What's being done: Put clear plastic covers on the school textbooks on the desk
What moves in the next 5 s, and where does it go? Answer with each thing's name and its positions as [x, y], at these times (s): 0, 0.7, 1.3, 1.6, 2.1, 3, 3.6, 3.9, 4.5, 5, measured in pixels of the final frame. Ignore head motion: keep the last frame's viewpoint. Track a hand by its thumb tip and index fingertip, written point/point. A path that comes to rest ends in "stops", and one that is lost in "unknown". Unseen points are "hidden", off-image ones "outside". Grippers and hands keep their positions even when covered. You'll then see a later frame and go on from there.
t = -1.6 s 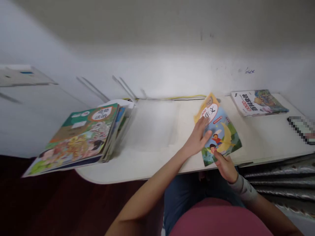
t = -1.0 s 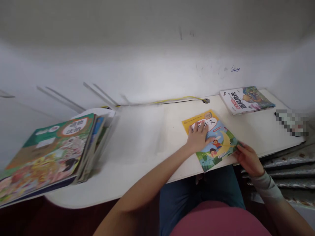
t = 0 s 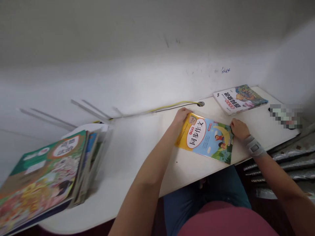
yellow and blue composition book in clear cover: [206, 138] [208, 138] [209, 140] [208, 139] [208, 139] [212, 141] [209, 141] [208, 141] [222, 106] [226, 105]
left hand: [192, 113]/[190, 113] [189, 117]/[188, 112] [187, 121]/[187, 118] [190, 118]/[188, 113] [192, 117]/[188, 119] [202, 123]/[204, 123] [192, 119]/[188, 125] [187, 141]/[186, 141] [201, 116]/[203, 113] unknown
right hand: [232, 124]/[232, 124] [230, 120]/[230, 120] [230, 119]/[229, 119] [227, 122]/[227, 121] [230, 120]/[230, 125] [220, 132]/[222, 123] [226, 132]/[229, 123] [226, 132]/[228, 123] [230, 130]/[227, 125] [229, 130]/[227, 124]

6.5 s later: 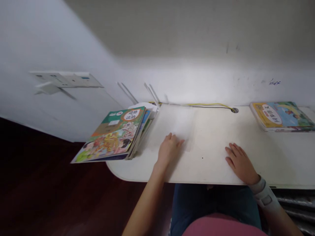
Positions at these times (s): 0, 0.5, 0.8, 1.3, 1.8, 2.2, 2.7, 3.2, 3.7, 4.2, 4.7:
green illustrated textbook: [113, 133] [113, 133] [113, 133] [113, 133] [113, 133] [113, 134] [106, 117] [219, 131] [220, 148] [215, 148] [211, 147]
clear plastic book cover: [172, 128] [174, 127] [212, 122] [218, 140] [211, 146] [211, 146] [211, 146] [211, 146] [211, 146] [211, 146] [206, 145]
left hand: [181, 141]/[177, 140] [176, 137]/[177, 140] [212, 142]/[215, 142] [180, 153]/[178, 145] [161, 142]/[162, 134] [136, 137]/[129, 133] [98, 132]/[99, 129] [198, 131]/[200, 125] [201, 148]/[202, 144] [188, 148]/[187, 140] [176, 148]/[177, 146]
right hand: [227, 158]/[226, 149] [225, 158]/[224, 147] [215, 157]/[228, 138] [260, 161]/[253, 151] [247, 162]/[247, 150] [239, 162]/[241, 150] [233, 161]/[233, 150] [246, 161]/[243, 151] [247, 161]/[243, 151] [242, 162]/[241, 152] [227, 181]/[227, 160]

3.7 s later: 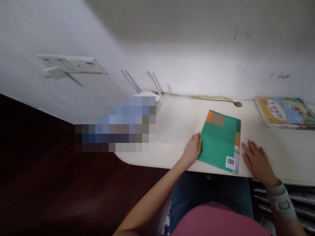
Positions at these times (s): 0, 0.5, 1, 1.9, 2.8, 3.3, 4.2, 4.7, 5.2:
green illustrated textbook: [220, 140] [215, 140] [211, 139] [198, 133] [198, 134] [200, 136] [203, 137] [205, 138] [205, 138]
clear plastic book cover: [217, 138] [217, 138] [206, 136] [203, 135] [204, 134] [208, 137] [208, 137] [206, 137] [204, 137]
left hand: [201, 139]/[202, 135] [189, 139]/[188, 130] [176, 138]/[178, 135] [180, 144]/[177, 138] [216, 154]/[228, 148] [223, 157]/[231, 151] [229, 161]/[234, 154] [236, 167]/[240, 156] [186, 136]/[181, 126]
right hand: [245, 155]/[243, 145] [241, 156]/[241, 146] [224, 172]/[226, 153] [210, 162]/[208, 147] [228, 160]/[229, 148] [232, 166]/[235, 150] [232, 165]/[239, 146] [235, 165]/[238, 149] [218, 165]/[223, 147]

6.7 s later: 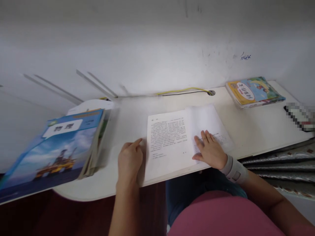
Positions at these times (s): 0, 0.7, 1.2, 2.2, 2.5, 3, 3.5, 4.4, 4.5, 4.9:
green illustrated textbook: [187, 141] [190, 138] [190, 136] [209, 131] [208, 130] [209, 129] [223, 129] [214, 132] [214, 132] [217, 131]
clear plastic book cover: [180, 143] [182, 141] [158, 137] [182, 136] [182, 136] [182, 136] [183, 137] [185, 140] stops
left hand: [137, 146]/[143, 140] [134, 148]/[140, 141] [144, 131]/[143, 124] [145, 141]/[142, 130] [196, 145]/[190, 134] [198, 146]/[188, 133] unknown
right hand: [192, 158]/[196, 137] [197, 154]/[202, 134] [179, 144]/[180, 122] [233, 125]/[233, 118] [228, 128]/[226, 123] [226, 130]/[223, 125] [211, 146]/[206, 132] [189, 151]/[186, 141] [189, 146]/[186, 136] [190, 114]/[192, 106]

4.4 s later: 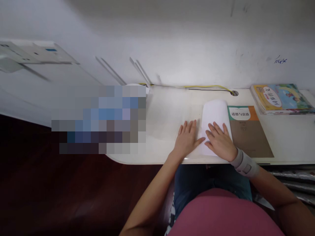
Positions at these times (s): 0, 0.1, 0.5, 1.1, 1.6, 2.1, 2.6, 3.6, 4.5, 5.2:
left hand: [203, 138]/[195, 121] [204, 139]/[196, 122] [204, 139]/[195, 122] [205, 138]/[194, 122] [203, 137]/[194, 121] [187, 134]/[186, 121] [183, 139]/[189, 126] [182, 138]/[183, 122] [177, 135]/[178, 131] [177, 135]/[177, 130]
right hand: [206, 143]/[205, 133] [207, 138]/[206, 129] [211, 110]/[213, 103] [209, 111]/[211, 107] [206, 109]/[209, 105] [219, 129]/[221, 115] [217, 130]/[218, 119] [214, 132]/[216, 116] [213, 127]/[216, 116] [207, 124]/[217, 113]

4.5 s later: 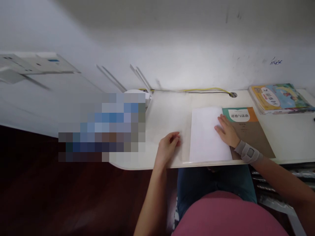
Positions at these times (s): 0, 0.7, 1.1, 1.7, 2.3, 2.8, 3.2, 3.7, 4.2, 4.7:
green illustrated textbook: [228, 134] [228, 134] [227, 133] [226, 132] [244, 131] [241, 127] [238, 130] [241, 133] stops
clear plastic book cover: [207, 134] [207, 135] [208, 134] [211, 133] [246, 130] [244, 127] [247, 130] stops
left hand: [179, 138]/[180, 134] [179, 138]/[179, 133] [178, 140]/[179, 135] [177, 133]/[177, 129] [237, 120]/[228, 103] [242, 110]/[234, 99] [234, 104]/[229, 100] [236, 107]/[230, 104] [239, 95]/[236, 102] [231, 101]/[228, 107]
right hand: [215, 128]/[216, 118] [208, 126]/[217, 115] [207, 147]/[211, 132] [218, 154]/[222, 134] [244, 149]/[242, 136] [266, 144]/[263, 136] [273, 108]/[264, 107] [242, 103]/[244, 104] [243, 102]/[242, 99] [245, 99]/[250, 104]

